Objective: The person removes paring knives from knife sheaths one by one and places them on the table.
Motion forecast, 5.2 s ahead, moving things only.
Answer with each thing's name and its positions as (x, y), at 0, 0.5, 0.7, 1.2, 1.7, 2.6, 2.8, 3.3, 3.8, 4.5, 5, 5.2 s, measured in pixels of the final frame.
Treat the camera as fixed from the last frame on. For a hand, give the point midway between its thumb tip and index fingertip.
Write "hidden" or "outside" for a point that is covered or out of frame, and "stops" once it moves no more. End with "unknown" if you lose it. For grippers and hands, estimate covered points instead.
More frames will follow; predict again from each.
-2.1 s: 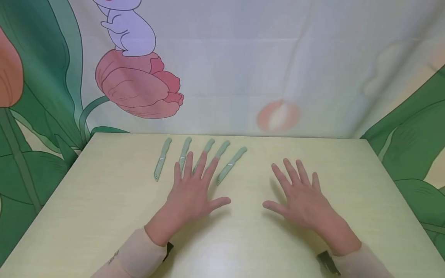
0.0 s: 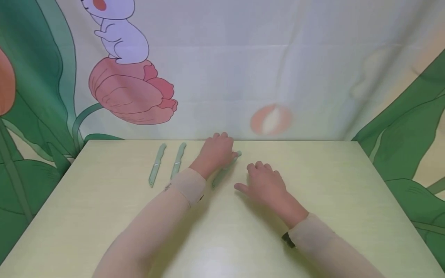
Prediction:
paring knife with green handle: (229, 164) hidden hidden hidden hidden (234, 168) (236, 165) (239, 159) (240, 158) (239, 161) (236, 165) (236, 166)
green knife sheath: (218, 179) hidden hidden hidden hidden (236, 178) (238, 176) (246, 171) (251, 168) (253, 165) (250, 166) (249, 167)
left hand: (227, 151) (231, 151) (231, 152) (231, 152) (227, 153) (227, 152) (227, 150) (226, 145) (218, 144) (212, 152) (209, 160) (207, 163)
right hand: (237, 174) (235, 175) (235, 175) (233, 175) (230, 178) (235, 182) (237, 180) (245, 174) (248, 170) (249, 164) stops

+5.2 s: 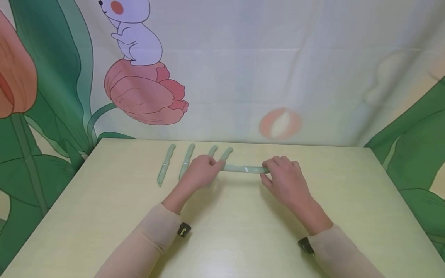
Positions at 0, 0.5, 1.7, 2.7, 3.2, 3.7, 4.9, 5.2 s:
paring knife with green handle: (243, 168) (243, 172) (243, 175) (242, 175) (242, 175) (243, 176) (244, 184) (245, 184)
green knife sheath: (257, 170) (257, 173) (256, 175) (256, 176) (255, 176) (256, 177) (253, 185) (253, 185)
left hand: (215, 164) (214, 167) (218, 162) (231, 171) (229, 172) (229, 173) (232, 179) (232, 180)
right hand: (254, 168) (253, 171) (252, 174) (252, 174) (252, 174) (252, 174) (245, 182) (246, 182)

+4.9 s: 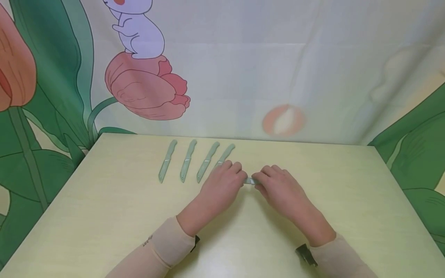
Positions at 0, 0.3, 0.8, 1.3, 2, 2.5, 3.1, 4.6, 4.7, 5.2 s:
paring knife with green handle: (247, 181) (247, 181) (247, 181) (247, 180) (246, 180) (245, 180) (244, 180) (241, 179) (241, 179) (238, 178)
green knife sheath: (255, 182) (255, 183) (255, 182) (257, 181) (259, 181) (260, 181) (262, 180) (268, 178) (268, 178) (272, 176)
left hand: (234, 176) (234, 177) (234, 177) (234, 176) (233, 176) (231, 175) (230, 175) (225, 173) (225, 174) (222, 173)
right hand: (248, 179) (248, 179) (248, 179) (249, 178) (250, 178) (250, 178) (251, 177) (255, 176) (256, 176) (261, 175)

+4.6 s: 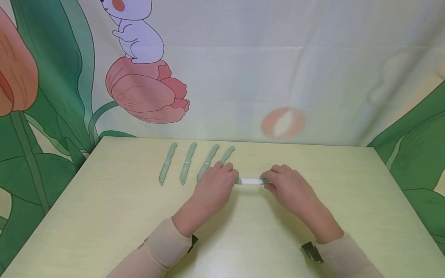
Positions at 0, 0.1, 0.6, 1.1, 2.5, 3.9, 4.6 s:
paring knife with green handle: (241, 181) (240, 181) (237, 180) (240, 175) (302, 191) (308, 202) (308, 203)
green knife sheath: (267, 181) (268, 181) (272, 179) (281, 174) (320, 196) (320, 200) (320, 200)
left hand: (225, 176) (224, 176) (221, 175) (226, 174) (282, 190) (294, 194) (294, 194)
right hand: (255, 179) (256, 179) (261, 178) (269, 173) (303, 186) stops

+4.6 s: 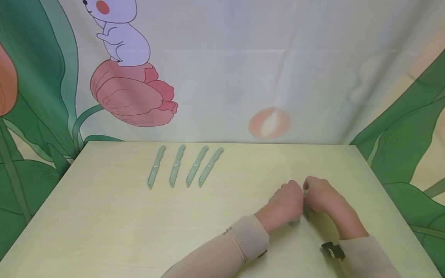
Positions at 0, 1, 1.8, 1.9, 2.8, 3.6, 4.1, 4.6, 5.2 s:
paring knife with green handle: (211, 163) (211, 163) hidden hidden hidden (222, 172) (225, 170) (229, 163) (232, 160)
green knife sheath: (204, 177) (204, 177) hidden hidden hidden (223, 182) (226, 181) (233, 175) (241, 171)
left hand: (282, 192) (247, 167) (219, 154) (217, 152) (214, 149) (214, 150) (214, 150) (217, 147) (215, 145)
right hand: (291, 186) (268, 172) (236, 173) (232, 175) (227, 178) (222, 183) (226, 182) (233, 178) (242, 175)

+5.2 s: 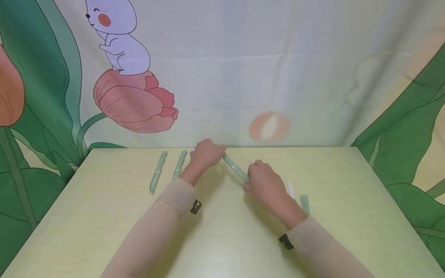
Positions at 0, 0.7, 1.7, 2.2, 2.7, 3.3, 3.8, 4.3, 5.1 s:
paring knife with green handle: (232, 164) (235, 167) (233, 175) (235, 174) (234, 176) (232, 178) (233, 180) (238, 184) (238, 186)
green knife sheath: (242, 175) (249, 171) (247, 175) (249, 174) (248, 175) (246, 178) (248, 179) (251, 185) (249, 186)
left hand: (215, 149) (212, 158) (207, 172) (214, 165) (223, 171) (221, 176) (222, 178) (227, 182) (226, 183)
right hand: (242, 178) (249, 172) (246, 173) (247, 173) (246, 174) (244, 176) (242, 177) (238, 182) (238, 184)

